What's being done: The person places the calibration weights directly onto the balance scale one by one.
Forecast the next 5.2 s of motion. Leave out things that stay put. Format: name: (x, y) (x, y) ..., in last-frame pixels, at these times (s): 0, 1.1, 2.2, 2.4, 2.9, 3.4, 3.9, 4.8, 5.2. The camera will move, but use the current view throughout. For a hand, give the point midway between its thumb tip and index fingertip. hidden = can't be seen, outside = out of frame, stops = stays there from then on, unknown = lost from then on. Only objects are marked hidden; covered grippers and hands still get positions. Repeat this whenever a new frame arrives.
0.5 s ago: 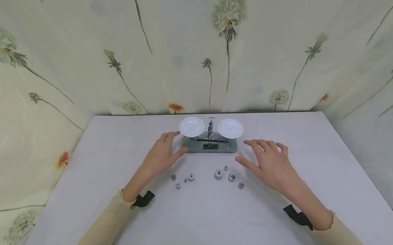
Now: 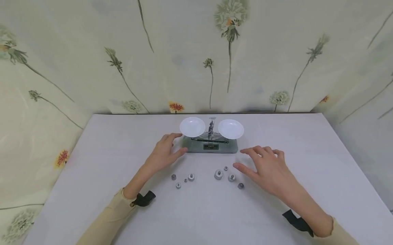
medium-small steel calibration weight: (241, 186) hidden (241, 184) (241, 184) (243, 181) (243, 174) (241, 167) (240, 148) (237, 142)
right hand: (244, 158) (242, 182) (244, 186) (244, 185) (246, 183) (247, 177) (245, 169) (244, 151) (242, 145)

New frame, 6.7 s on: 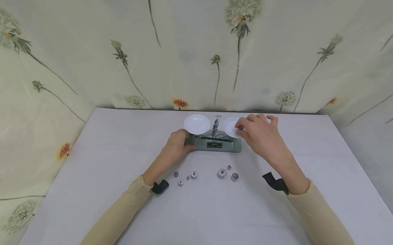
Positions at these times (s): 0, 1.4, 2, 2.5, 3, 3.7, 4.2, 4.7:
right hand: (243, 131) (243, 130) (243, 130) (243, 129) (243, 131) (238, 149) (234, 159) (233, 163)

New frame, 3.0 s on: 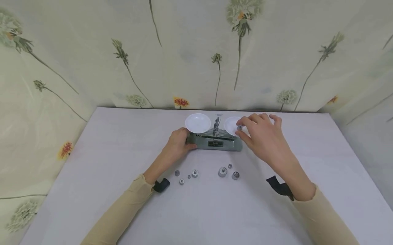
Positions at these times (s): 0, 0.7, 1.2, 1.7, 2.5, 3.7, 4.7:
right hand: (244, 130) (239, 148) (235, 158) (234, 162) (230, 170) stops

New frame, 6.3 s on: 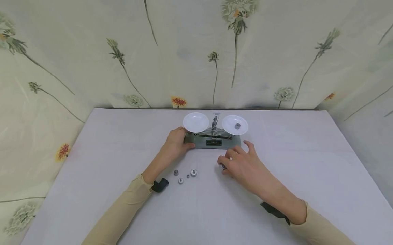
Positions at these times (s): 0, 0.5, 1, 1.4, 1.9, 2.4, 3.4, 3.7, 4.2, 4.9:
large steel calibration weight: (223, 166) (223, 164) (225, 161) (226, 158) (229, 152) (231, 148) (234, 142) (235, 139) (235, 135) (235, 130)
right hand: (230, 167) (231, 165) (232, 162) (233, 159) (236, 153) (238, 151) (241, 143) (243, 141) (242, 136) (242, 131)

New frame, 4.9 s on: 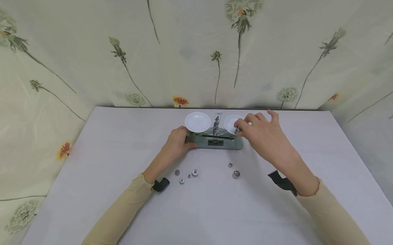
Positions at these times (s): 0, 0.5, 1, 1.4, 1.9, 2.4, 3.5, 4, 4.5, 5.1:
right hand: (244, 131) (244, 130) (243, 129) (243, 126) (242, 125) (245, 129) (240, 148) (240, 152) (238, 158) (236, 161)

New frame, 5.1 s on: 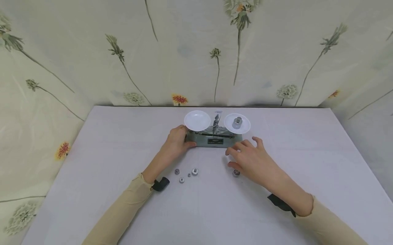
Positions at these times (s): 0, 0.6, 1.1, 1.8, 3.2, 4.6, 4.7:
small steel calibration weight: (230, 163) (230, 163) (229, 163) hidden (236, 146) (240, 132) (240, 131)
right hand: (236, 160) (235, 163) (236, 162) (235, 159) (245, 148) (248, 136) (248, 135)

